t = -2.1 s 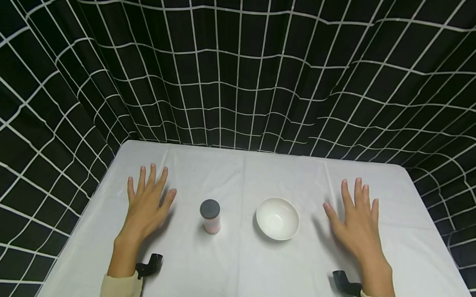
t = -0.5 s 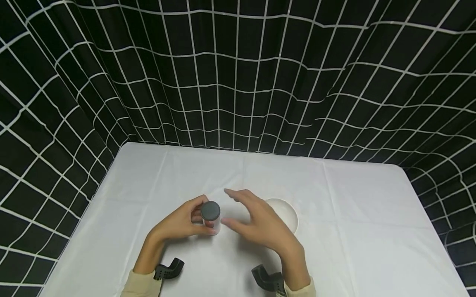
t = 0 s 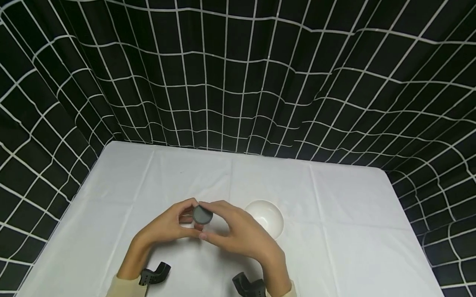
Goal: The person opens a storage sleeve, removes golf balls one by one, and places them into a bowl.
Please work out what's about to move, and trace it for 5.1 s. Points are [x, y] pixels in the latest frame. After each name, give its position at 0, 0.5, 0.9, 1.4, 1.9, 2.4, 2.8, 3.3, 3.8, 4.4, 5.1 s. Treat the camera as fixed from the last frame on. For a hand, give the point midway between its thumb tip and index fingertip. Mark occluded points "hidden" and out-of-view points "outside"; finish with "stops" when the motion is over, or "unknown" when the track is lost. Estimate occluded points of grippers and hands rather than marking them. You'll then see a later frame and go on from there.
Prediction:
dark gray round cap: [202, 214] [205, 218] [210, 218] [217, 216] [219, 215] [218, 214] [216, 214] [217, 213] [217, 214] [217, 219] [219, 224]
right hand: [214, 213] [212, 212] [216, 212] [223, 211] [224, 209] [223, 208] [222, 208] [223, 207] [221, 209] [222, 214] [225, 218]

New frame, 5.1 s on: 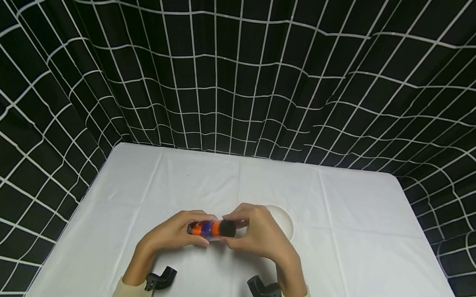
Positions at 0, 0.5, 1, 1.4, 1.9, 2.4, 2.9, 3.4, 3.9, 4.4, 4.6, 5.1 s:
clear plastic tube: [207, 229] [208, 226] [208, 224] [207, 229] [209, 226] [208, 226] [209, 227] [208, 226] [199, 219] [176, 207] stops
dark gray round cap: [228, 229] [228, 223] [227, 221] [225, 229] [228, 224] [227, 224] [228, 226] [231, 225] [224, 212] [210, 222] [210, 224] [217, 230]
orange golf ball: [217, 229] [218, 224] [217, 222] [215, 228] [219, 225] [217, 225] [219, 226] [219, 224] [208, 217] [185, 204] stops
blue golf ball: [207, 229] [208, 225] [207, 224] [206, 228] [207, 226] [206, 226] [207, 227] [206, 227] [196, 220] [173, 210] [172, 209] [168, 210]
orange golf ball: [197, 229] [197, 227] [196, 227] [196, 229] [197, 227] [196, 227] [197, 228] [195, 227] [186, 223] [164, 215] [162, 215] [158, 215]
left hand: [227, 226] [228, 223] [228, 222] [227, 229] [229, 224] [227, 224] [228, 224] [226, 222] [218, 217] [197, 204] [196, 204] [193, 204]
right hand: [234, 223] [235, 217] [233, 215] [232, 224] [234, 220] [234, 219] [237, 219] [237, 218] [232, 208] [220, 212] [221, 216] [227, 222]

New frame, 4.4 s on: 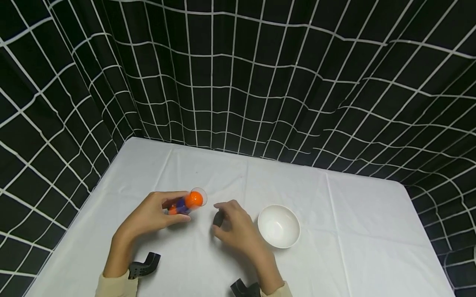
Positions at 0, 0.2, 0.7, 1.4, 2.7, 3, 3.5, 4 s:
dark gray round cap: [219, 219] [218, 221] [224, 228] stops
orange golf ball: [194, 200] [193, 199] [191, 199] [193, 202] [214, 204] [214, 205] [226, 202] [253, 201]
blue golf ball: [182, 205] [181, 205] [178, 205] [178, 205] [196, 203] stops
right hand: [228, 210] [228, 214] [234, 221] [229, 209] [228, 198] [228, 200] [238, 198] [263, 196]

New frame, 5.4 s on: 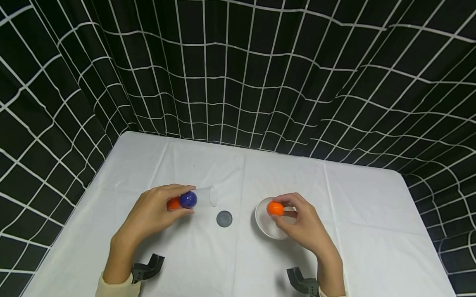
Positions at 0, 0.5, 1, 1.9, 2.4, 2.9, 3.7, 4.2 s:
orange golf ball: [275, 209] [274, 210] [271, 213] [278, 223] stops
blue golf ball: [188, 200] [188, 200] [189, 198] [194, 203] [194, 201] [195, 200] [217, 204] [220, 205]
orange golf ball: [173, 203] [174, 203] [174, 202] [178, 206] [178, 196] [179, 194] [196, 200] [201, 202]
right hand: [281, 205] [279, 206] [280, 200] [250, 199] [240, 199] [235, 198] stops

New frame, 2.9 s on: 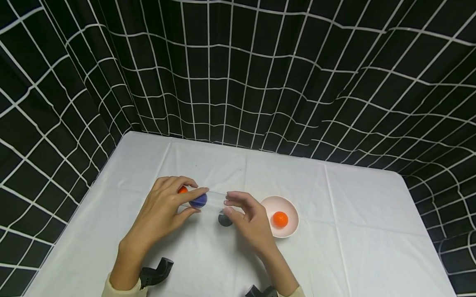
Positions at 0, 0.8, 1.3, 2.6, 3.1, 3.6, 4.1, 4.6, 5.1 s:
blue golf ball: [198, 199] [219, 201] [222, 203] [268, 196] [280, 199] [278, 202] [273, 205] [268, 211] [268, 213]
orange golf ball: [182, 193] [198, 199] [204, 201] [183, 201] stops
right hand: [237, 197] [238, 198] [235, 200] [279, 192] [286, 194] [282, 199] [278, 202] [280, 199] [280, 196]

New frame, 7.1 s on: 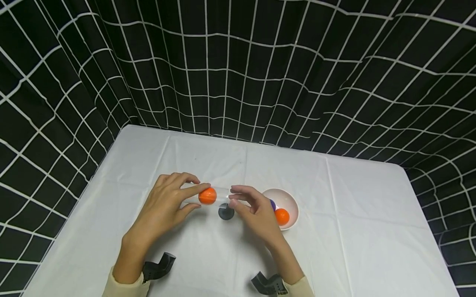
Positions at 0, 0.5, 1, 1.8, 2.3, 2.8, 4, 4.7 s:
clear plastic tube: [205, 195] [201, 194] [200, 194] [198, 190] [200, 189] [199, 187] [202, 189] [202, 194]
orange golf ball: [207, 196] [226, 198] [227, 199] [256, 188] [278, 189] [280, 192] [279, 204] [279, 204]
right hand: [241, 191] [240, 192] [239, 193] [264, 185] [284, 186] [286, 188] [292, 187] [295, 186]

